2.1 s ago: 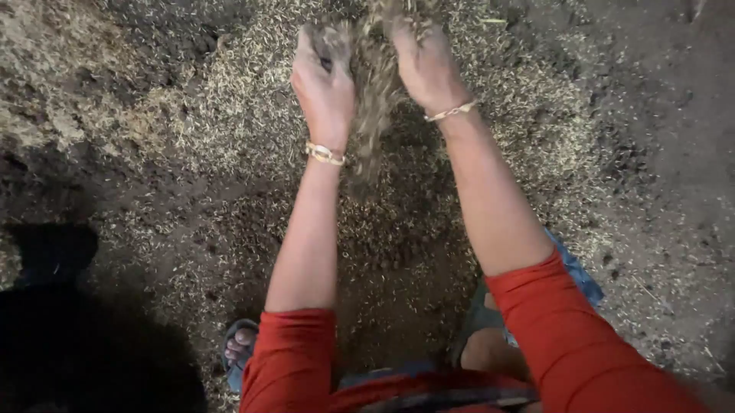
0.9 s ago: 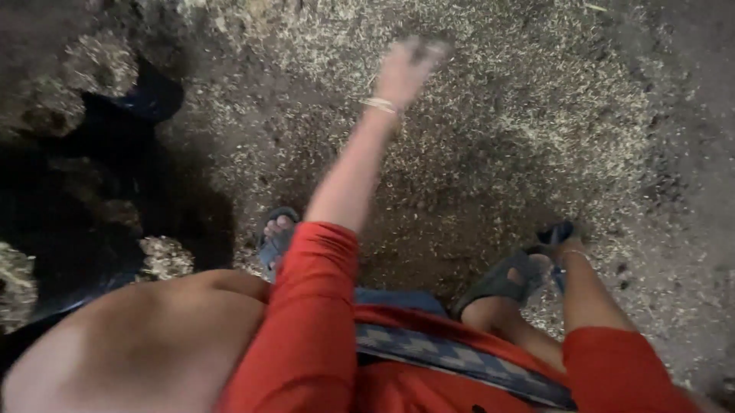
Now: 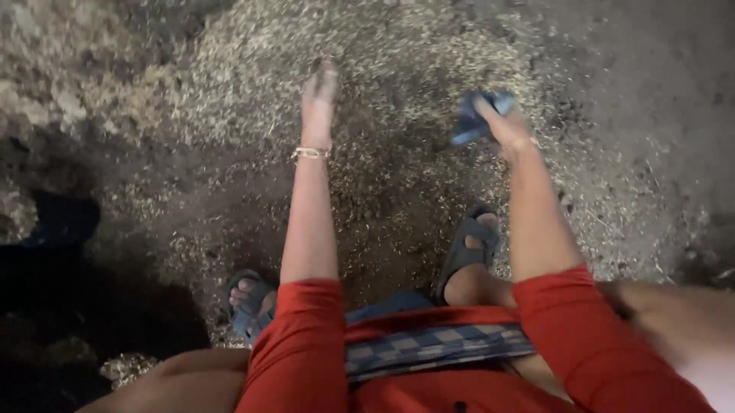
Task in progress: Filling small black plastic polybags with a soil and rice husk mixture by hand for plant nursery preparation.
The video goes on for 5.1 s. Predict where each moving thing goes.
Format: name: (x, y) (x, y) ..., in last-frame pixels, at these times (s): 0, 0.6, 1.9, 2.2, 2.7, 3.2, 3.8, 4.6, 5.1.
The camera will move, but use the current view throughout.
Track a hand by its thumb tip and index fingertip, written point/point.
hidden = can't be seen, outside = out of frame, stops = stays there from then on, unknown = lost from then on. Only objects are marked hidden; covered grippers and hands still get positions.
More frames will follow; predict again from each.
stack of flat black polybags: (479, 117) (322, 84) (327, 111) (320, 131) (489, 63) (463, 117) stops
black plastic polybag: hidden hidden hidden (454, 51) (497, 126) (429, 97) (363, 119) (368, 147) (368, 155)
left hand: (332, 73)/(324, 70) (311, 73)/(311, 71) (297, 105)/(318, 107) (296, 127)/(310, 126) (495, 77)/(459, 19) (376, 129)/(378, 121) (365, 113)/(358, 116) (361, 126)/(357, 125) (339, 156)/(351, 152)
right hand: (479, 103)/(480, 107) (383, 102)/(408, 102) (348, 125)/(352, 122) (499, 67)/(503, 56) (507, 114)/(503, 99) (486, 73)/(482, 68) (385, 96)/(382, 94) (375, 129)/(382, 121) (391, 146)/(389, 140)

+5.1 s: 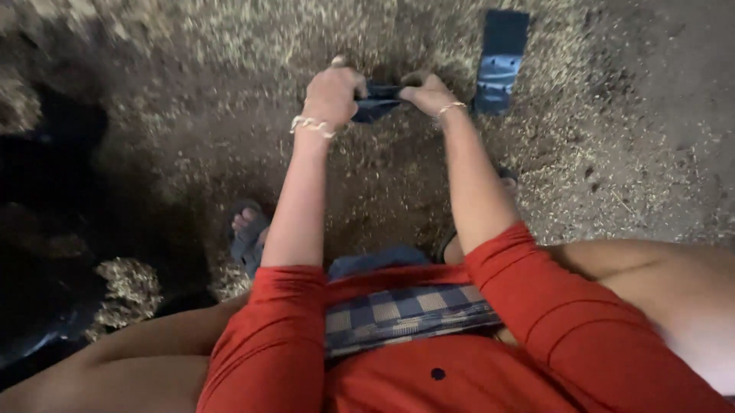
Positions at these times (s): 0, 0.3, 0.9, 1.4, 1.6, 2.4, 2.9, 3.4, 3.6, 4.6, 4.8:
black plastic polybag: (378, 102) (317, 92) (311, 116) (298, 85) (304, 83) (351, 102) (353, 98) (358, 85) (357, 108) (283, 20) (283, 27)
left hand: (345, 101)/(359, 97) (276, 70)/(274, 65) (280, 121)/(275, 110) (290, 107)/(291, 89) (309, 104)/(307, 80) (342, 100)/(340, 91) (328, 101)/(331, 79) (346, 107)/(339, 62) (355, 111)/(352, 77) (280, 61)/(280, 3) (258, 54)/(260, 9)
right hand: (406, 93)/(404, 85) (403, 141)/(401, 172) (387, 28)/(375, 66) (363, 14)/(370, 45) (355, 17)/(371, 43) (334, 64)/(326, 58) (372, 40)/outside (395, 19)/(396, 25) (349, 25)/(358, 45) (397, 113)/(353, 115) (392, 107)/(369, 104)

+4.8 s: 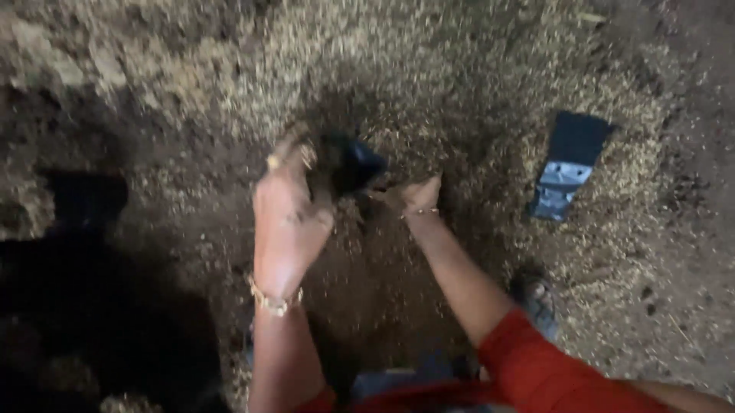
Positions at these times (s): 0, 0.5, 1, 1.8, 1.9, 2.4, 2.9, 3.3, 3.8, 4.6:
black plastic polybag: (347, 164) (405, 203) (400, 222) (392, 198) (393, 191) (394, 202) (385, 197) (389, 200) (382, 199) (391, 197)
left hand: (312, 194)/(321, 144) (374, 230)/(391, 179) (377, 210)/(379, 193) (370, 223)/(367, 209) (370, 210)/(382, 192) (379, 218)/(387, 189) (377, 194)/(379, 176) (364, 184)/(342, 159) (357, 204)/(343, 197) (360, 202)/(355, 197)
right hand: (435, 171)/(409, 165) (451, 118)/(429, 120) (416, 158)/(413, 158) (426, 99)/(428, 75) (422, 110)/(461, 22) (400, 158)/(412, 136) (403, 190)/(409, 155) (431, 175)/(441, 141) (416, 190)/(441, 192) (419, 189)/(430, 170)

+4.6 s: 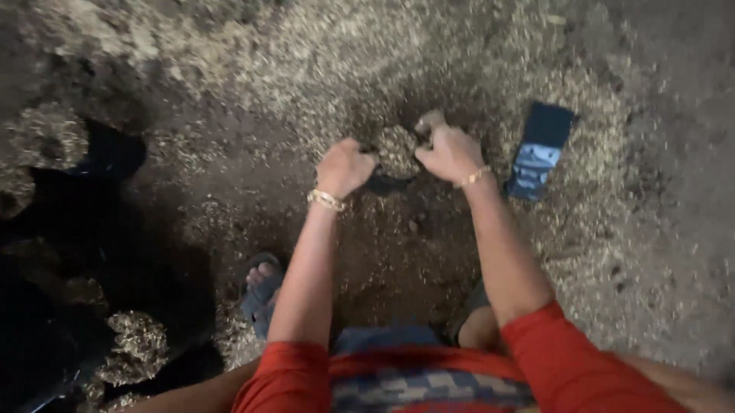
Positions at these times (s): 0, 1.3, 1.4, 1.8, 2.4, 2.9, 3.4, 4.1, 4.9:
left hand: (365, 160)/(360, 160) (387, 162)/(373, 138) (387, 161)/(376, 128) (362, 162)/(363, 159) (388, 167)/(379, 133) (378, 160)/(369, 153) (362, 149)/(353, 145) (366, 157)/(352, 157) (394, 166)/(369, 137)
right hand: (418, 150)/(428, 138) (387, 145)/(400, 122) (382, 150)/(387, 119) (397, 154)/(403, 127) (395, 49)/outside (404, 122)/(408, 100) (407, 127)/(397, 111) (398, 150)/(401, 122) (424, 169)/(431, 136)

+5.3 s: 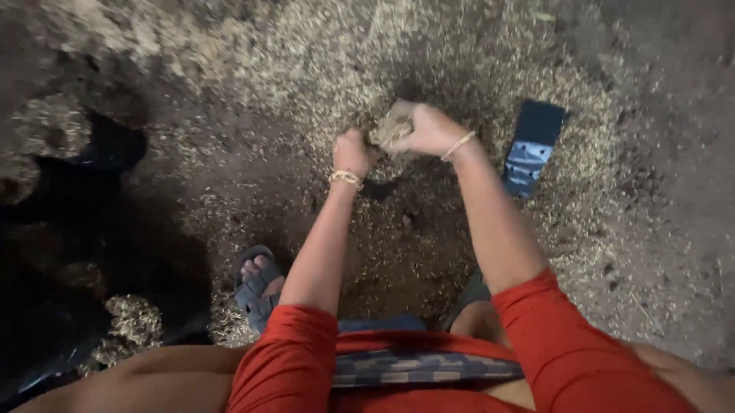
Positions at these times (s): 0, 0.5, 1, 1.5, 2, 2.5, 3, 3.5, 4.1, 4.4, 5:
stack of flat black polybags: (532, 148) (532, 148) (532, 148) (532, 148) (532, 148) (536, 151) (389, 118) (405, 135) (413, 130) (421, 129) (405, 136)
black plastic polybag: (384, 166) (372, 156) (346, 148) (72, 184) (77, 214) stops
left hand: (372, 156)/(368, 141) (347, 138)/(337, 159) (340, 127)/(345, 138) (85, 179)/(97, 173) (78, 175)/(90, 165) (310, 127)/(315, 139) (386, 114)/(399, 124) (370, 90)/(381, 97) (399, 94)/(413, 107) (394, 91)/(399, 99) (387, 83)/(420, 100)
right hand: (389, 156)/(388, 127) (383, 128)/(371, 120) (410, 149)/(427, 155) (410, 159)/(426, 175) (434, 160)/(446, 142) (520, 171)/(526, 188) (404, 159)/(405, 146) (420, 130)/(423, 121) (416, 120)/(422, 117) (424, 123)/(430, 105) (410, 134)/(414, 88)

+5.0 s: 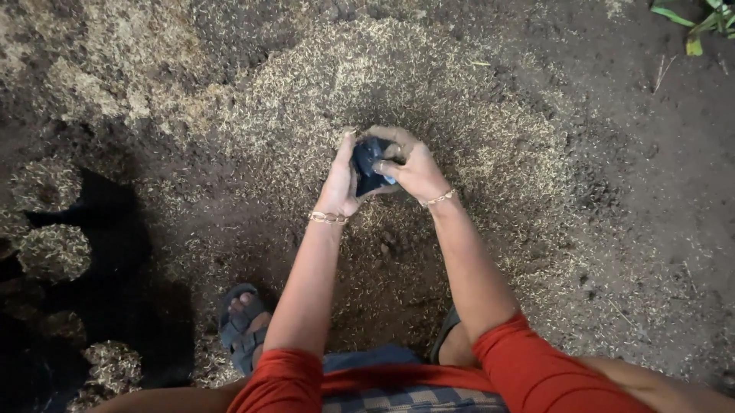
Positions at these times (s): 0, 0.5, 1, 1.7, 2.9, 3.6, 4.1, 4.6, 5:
stack of flat black polybags: (371, 165) (376, 157) (512, 232) (532, 257) stops
black plastic polybag: hidden (422, 139) (562, 132) (435, 149) (384, 186) (375, 165) (330, 145) (330, 162) (339, 174)
left hand: (350, 123)/(381, 134) (362, 129)/(368, 125) (526, 230)/(504, 183) (391, 170)/(386, 169) (392, 195)/(381, 178) (344, 187)/(356, 183) (304, 174)/(307, 146) (308, 183)/(316, 157) (331, 181)/(329, 163)
right hand: (376, 163)/(375, 125) (422, 135)/(431, 123) (584, 115)/(592, 124) (494, 111)/(489, 125) (382, 185)/(381, 167) (386, 170)/(391, 149) (397, 157)/(376, 167) (379, 127)/(365, 140) (416, 137)/(403, 143)

